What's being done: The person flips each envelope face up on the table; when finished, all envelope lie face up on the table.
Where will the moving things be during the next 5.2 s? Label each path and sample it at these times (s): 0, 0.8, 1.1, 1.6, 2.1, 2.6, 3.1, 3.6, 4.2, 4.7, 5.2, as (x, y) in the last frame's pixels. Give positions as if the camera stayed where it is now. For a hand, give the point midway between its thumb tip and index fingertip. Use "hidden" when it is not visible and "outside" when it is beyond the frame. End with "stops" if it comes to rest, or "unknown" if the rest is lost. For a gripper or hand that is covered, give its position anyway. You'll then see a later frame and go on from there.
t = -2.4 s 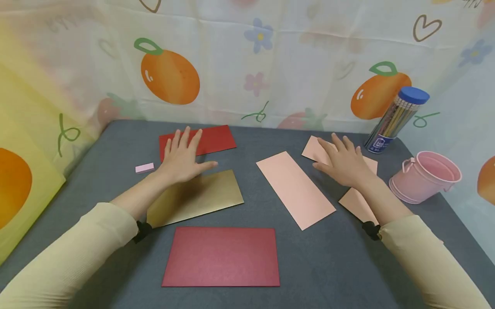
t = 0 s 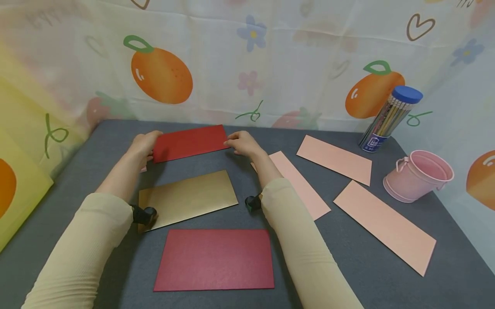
bright red envelope: (190, 142) (198, 140) (204, 139) (211, 134) (214, 135) (215, 138) (218, 144) (214, 140) (210, 136) stops
right hand: (222, 140) (234, 140) (240, 139) (248, 139) (252, 142) (254, 141) (254, 137) (249, 136) (245, 138) (242, 139) (239, 140)

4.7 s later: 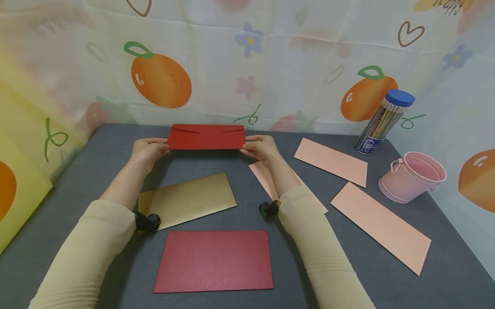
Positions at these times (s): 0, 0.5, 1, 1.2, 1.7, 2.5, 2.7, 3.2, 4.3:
left hand: (165, 142) (163, 143) (161, 143) (160, 143) (161, 144) (166, 145) (165, 144) (168, 141) (190, 175)
right hand: (240, 142) (238, 143) (237, 144) (237, 143) (238, 143) (239, 143) (239, 142) (237, 141) (225, 166)

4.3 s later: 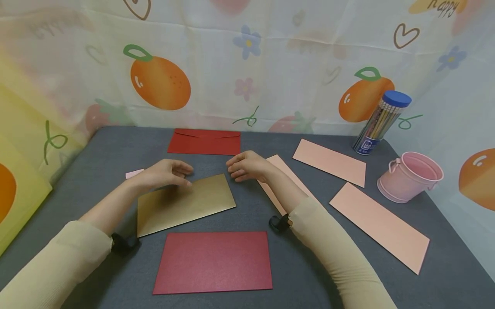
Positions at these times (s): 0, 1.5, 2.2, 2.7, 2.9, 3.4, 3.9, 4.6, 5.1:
gold envelope: (186, 203) (186, 203) (188, 200) (206, 185) (210, 178) (221, 160) (223, 158) (217, 147) (213, 148)
left hand: (189, 176) (190, 192) (190, 190) (184, 178) (183, 171) (178, 161) (179, 160) (170, 152) (165, 152)
right hand: (224, 167) (225, 187) (225, 187) (240, 175) (246, 169) (257, 159) (259, 157) (256, 149) (255, 151)

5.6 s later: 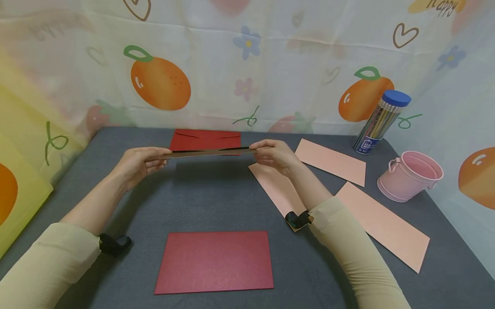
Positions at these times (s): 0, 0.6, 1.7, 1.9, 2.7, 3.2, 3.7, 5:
gold envelope: (210, 153) (204, 165) (199, 172) stops
left hand: (164, 152) (163, 161) (157, 169) (158, 169) (162, 168) (162, 168) (171, 160) (219, 210)
right hand: (249, 150) (241, 158) (234, 166) (234, 167) (233, 166) (233, 166) (236, 165) (245, 204)

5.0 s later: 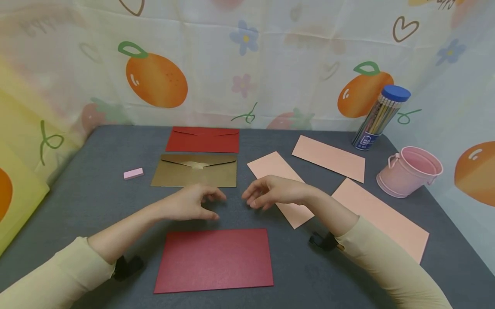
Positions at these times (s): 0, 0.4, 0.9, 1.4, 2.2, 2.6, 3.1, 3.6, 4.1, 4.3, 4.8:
burgundy envelope: (215, 260) (215, 260) (215, 260) (215, 260) (217, 255) (225, 235) (241, 211) (244, 189) (239, 175) (239, 171) (235, 163)
left hand: (218, 208) (222, 225) (220, 236) (213, 241) (212, 235) (209, 218) (203, 197) (199, 181) (193, 173) (193, 171) (188, 165)
right hand: (243, 202) (245, 216) (247, 229) (251, 238) (254, 229) (262, 210) (275, 193) (279, 176) (280, 174) (280, 172) (277, 166)

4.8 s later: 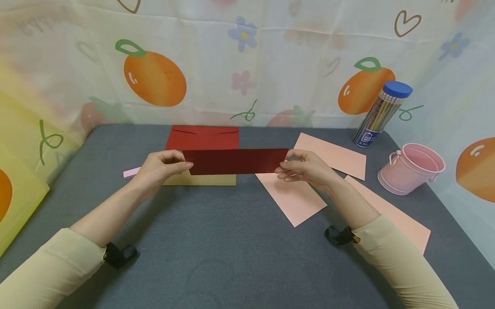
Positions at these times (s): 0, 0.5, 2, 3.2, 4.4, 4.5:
burgundy envelope: (234, 161) (232, 159) (218, 172) (189, 204) (187, 209) (187, 209)
left hand: (187, 164) (184, 158) (171, 157) (147, 184) (146, 190) (146, 190)
right hand: (277, 164) (273, 160) (259, 162) (234, 186) (232, 191) (232, 192)

